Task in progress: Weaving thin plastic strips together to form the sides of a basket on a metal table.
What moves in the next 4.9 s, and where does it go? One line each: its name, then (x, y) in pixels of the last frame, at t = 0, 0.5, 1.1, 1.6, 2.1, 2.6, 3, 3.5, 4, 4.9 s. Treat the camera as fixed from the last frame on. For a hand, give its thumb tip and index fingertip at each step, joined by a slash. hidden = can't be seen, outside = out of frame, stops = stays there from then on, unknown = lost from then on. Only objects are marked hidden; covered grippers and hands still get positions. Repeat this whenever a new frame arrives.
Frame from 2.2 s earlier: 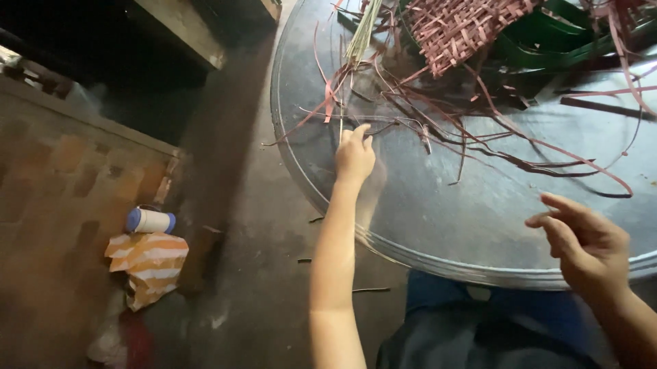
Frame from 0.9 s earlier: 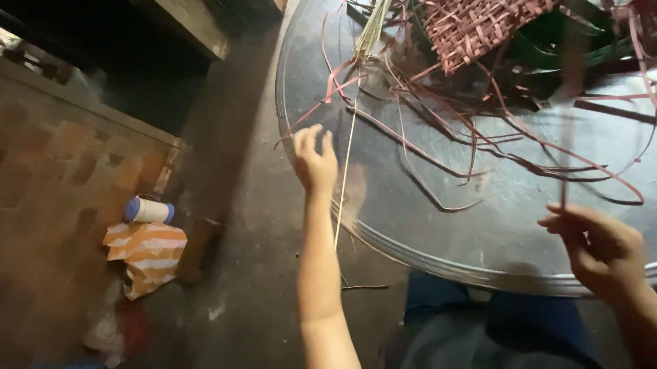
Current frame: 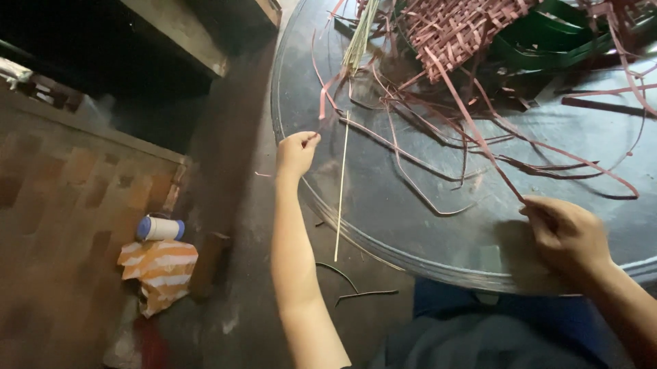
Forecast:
wide pink plastic strip: (324, 94) (324, 94) (324, 94) (324, 94) (324, 94) (324, 94) (324, 94) (327, 98) (382, 130) (386, 24)
long reddish plastic strip: (471, 123) (490, 112) (409, 123) (446, 135) (411, 203) (425, 148) (436, 105) (461, 88) (420, 114) (449, 106)
short pink plastic strip: (308, 144) (408, 192) (389, 158) (372, 175) (318, 181) (311, 167) (449, 112) (489, 64) (399, 138) hidden
left hand: (316, 137)/(318, 139) (377, 158)/(380, 154) (420, 165)/(419, 148) (392, 179)/(396, 142) (357, 190)/(380, 184) (308, 163)/(331, 141) (341, 136)/(339, 138) (319, 110)/(324, 114) (398, 176)/(397, 175) (269, 45)/(272, 50)
right hand: (532, 214)/(526, 203) (533, 230)/(529, 216) (465, 218)/(454, 209) (448, 225)/(432, 221) (422, 229)/(409, 236) (444, 224)/(432, 226) (473, 148)/(467, 150) (497, 137)/(493, 109) (485, 153)/(480, 139) (485, 154)/(494, 138)

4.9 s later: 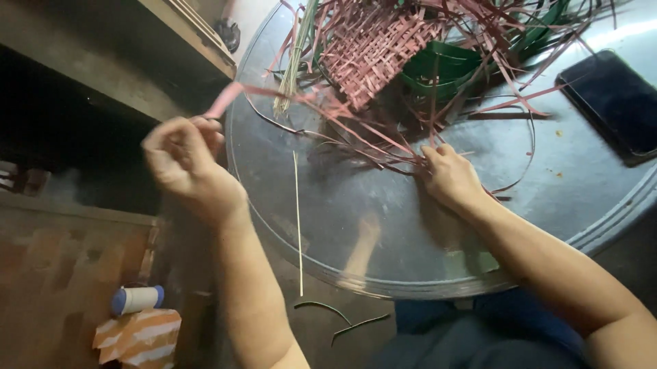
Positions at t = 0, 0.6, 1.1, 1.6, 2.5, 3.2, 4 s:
wide pink plastic strip: (269, 93) (181, 67) outside (280, 136) (448, 187) (418, 211) (377, 217)
left hand: (181, 121)/(186, 123) outside outside (179, 228)/(195, 208) (318, 193)/(338, 166) (412, 213)/(408, 193) (259, 177)/(262, 172)
right hand: (419, 169)/(424, 154) (426, 173)/(423, 157) (412, 188)/(407, 149) (482, 131)/(435, 75) (599, 191)/(558, 183) (476, 193)/(439, 193) (482, 252)/(451, 230)

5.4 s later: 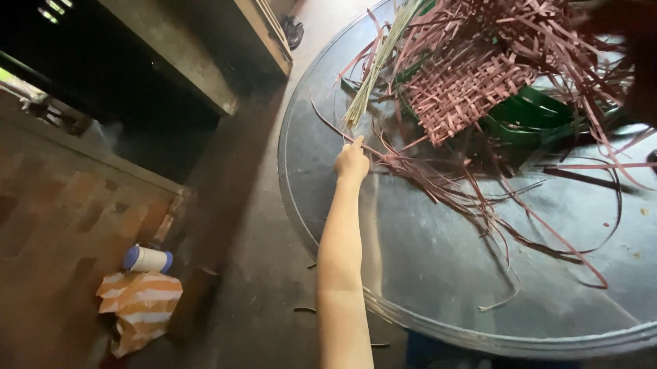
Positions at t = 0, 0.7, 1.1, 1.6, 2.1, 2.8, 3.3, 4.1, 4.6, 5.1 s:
pink woven panel with loose ends: (498, 23) (498, 23) (498, 23) (498, 23) (498, 23) (498, 23) (498, 23) (517, 17) (517, 14) (510, 13)
left hand: (360, 150)/(361, 140) (375, 125)/(376, 126) (398, 128)/(394, 138) (403, 128)/(394, 135) (391, 118)/(389, 124) (400, 156)/(399, 162) (417, 176)/(416, 181) stops
right hand: (576, 36)/(541, 43) (502, 121)/(504, 125) (491, 144)/(477, 121) (517, 156)/(515, 156) (522, 174)/(521, 177) outside (626, 106)/(618, 103) (554, 126)/(562, 119) (532, 80)/(565, 40) (593, 75)/(569, 44)

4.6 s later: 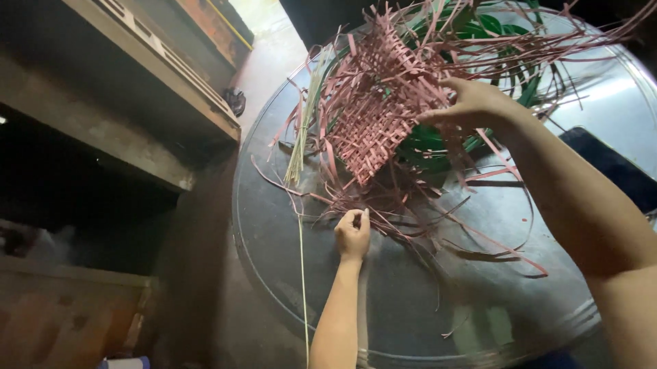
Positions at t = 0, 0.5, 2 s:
pink woven panel with loose ends: (402, 64) (395, 65) (336, 85)
right hand: (417, 119)/(435, 82) (454, 110)/(434, 88) (312, 125)/(326, 107)

